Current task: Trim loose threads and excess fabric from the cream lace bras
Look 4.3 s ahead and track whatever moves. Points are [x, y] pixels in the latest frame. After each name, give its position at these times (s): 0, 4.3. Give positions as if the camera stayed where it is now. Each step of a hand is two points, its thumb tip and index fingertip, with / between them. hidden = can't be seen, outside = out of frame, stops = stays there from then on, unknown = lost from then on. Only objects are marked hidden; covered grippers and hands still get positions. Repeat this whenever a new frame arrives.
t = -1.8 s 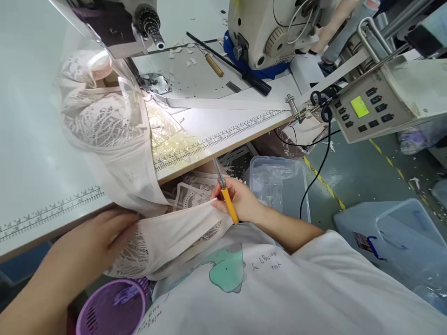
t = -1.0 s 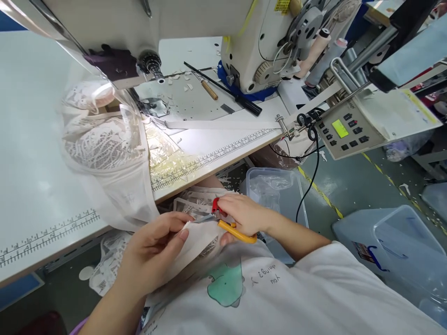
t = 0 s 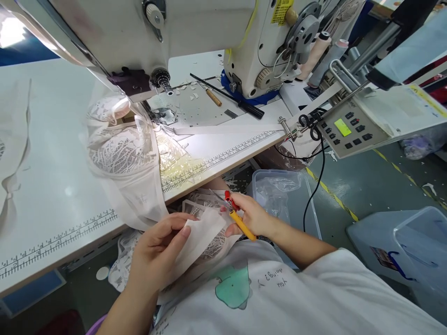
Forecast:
scissors with yellow and red handles: [233, 211] [161, 238]
cream lace bra: [201, 242] [110, 156]
left hand: [191, 227]/[194, 234] [127, 302]/[117, 312]
right hand: [217, 241]/[229, 215] [179, 239]/[182, 234]

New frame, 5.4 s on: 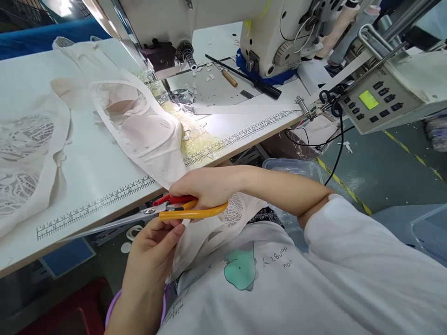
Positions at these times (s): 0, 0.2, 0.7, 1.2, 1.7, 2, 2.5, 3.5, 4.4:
scissors with yellow and red handles: [159, 212] [157, 210] [162, 217] [219, 230] [210, 231] [214, 214] [214, 212] [222, 220] [255, 223]
cream lace bra: [206, 233] [206, 233] [206, 236] [190, 246] [188, 249] [191, 246] [206, 241] [197, 249] [202, 251]
left hand: [186, 225]/[177, 223] [188, 224]/[180, 224] [185, 223]/[182, 217] [167, 229]/[170, 234] [169, 230]/[169, 240] [170, 233]/[171, 240] [197, 233]/[194, 223] [171, 245]/[185, 236] [182, 230]/[178, 239]
right hand: [186, 216]/[191, 204] [190, 217]/[189, 208] [187, 220]/[190, 208] [226, 256]/[235, 236] [209, 261]/[221, 238] [205, 245]/[223, 222] [209, 231]/[210, 218] [231, 227]/[220, 221] [245, 236]/[249, 230]

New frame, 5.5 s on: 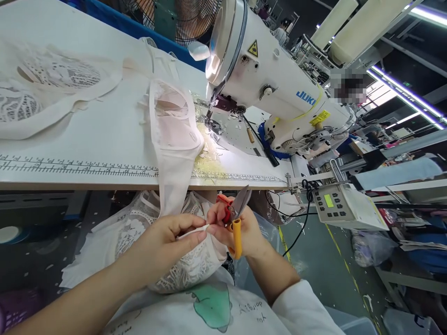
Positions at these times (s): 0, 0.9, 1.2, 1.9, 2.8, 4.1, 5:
scissors with yellow and red handles: [235, 220] [233, 238] [234, 239] [232, 241] [218, 240] [221, 233] [228, 248]
cream lace bra: [192, 262] [186, 253] [187, 252] [192, 253] [188, 254] [188, 257] [182, 258]
left hand: [206, 233]/[209, 236] [197, 224]/[193, 240] [196, 225]/[193, 241] [197, 233]/[197, 245] [195, 223]/[180, 238] [187, 226]/[175, 241] [188, 220]/[178, 227]
right hand: [203, 240]/[219, 223] [249, 266]/[236, 255] [250, 267]/[238, 257] [248, 262]/[239, 261] [207, 274]/[225, 245] [213, 261]/[230, 237] [206, 270]/[221, 247]

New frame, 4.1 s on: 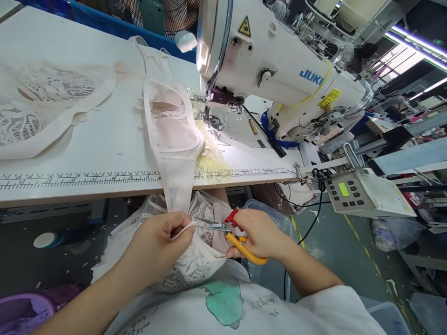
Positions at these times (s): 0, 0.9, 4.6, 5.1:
scissors with yellow and red handles: [229, 231] [237, 247] outside [193, 208]
cream lace bra: [196, 261] [184, 258] [155, 135] [155, 135]
cream lace bra: hidden hidden [53, 288] [128, 285]
left hand: [193, 229]/[183, 244] [193, 222]/[185, 230] outside/[4, 300] [82, 290]/[85, 290]
right hand: [222, 260]/[238, 234] [217, 269]/[230, 245] [107, 330]/[102, 316] [198, 220]/[206, 216]

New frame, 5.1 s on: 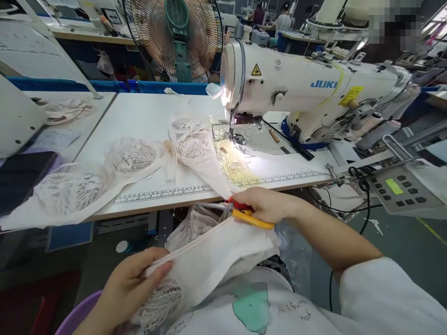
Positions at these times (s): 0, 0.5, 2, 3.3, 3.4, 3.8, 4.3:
scissors with yellow and red handles: [235, 210] [229, 233] [225, 210] [243, 245] [242, 246] [247, 245] [272, 223]
cream lace bra: [199, 265] [222, 255] [247, 243] [226, 252] [226, 252] [229, 252] [248, 255]
left hand: [173, 265]/[173, 267] [189, 218]/[186, 220] [237, 224]/[231, 217] [227, 223]/[218, 228] [227, 223]/[218, 228] [229, 227]/[222, 231] [245, 243]/[243, 232]
right hand: [240, 220]/[246, 216] [244, 238]/[251, 231] [239, 218]/[248, 210] [242, 268]/[257, 259] [242, 267]/[256, 261] [243, 269]/[258, 259] [256, 243]/[267, 231]

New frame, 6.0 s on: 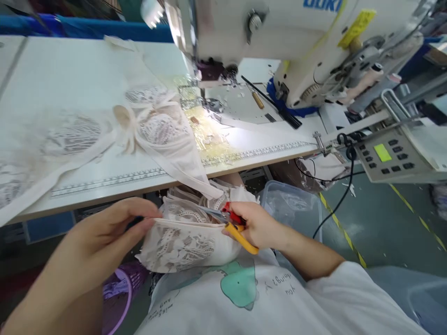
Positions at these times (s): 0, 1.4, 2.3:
scissors with yellow and red handles: [228, 221] [235, 193] [238, 204]
cream lace bra: [189, 245] [205, 235] [205, 232]
left hand: [154, 220]/[154, 219] [210, 198]/[204, 213] [210, 196]/[199, 210]
right hand: [225, 235]/[236, 227] [242, 227]/[236, 206] [228, 222]/[251, 210]

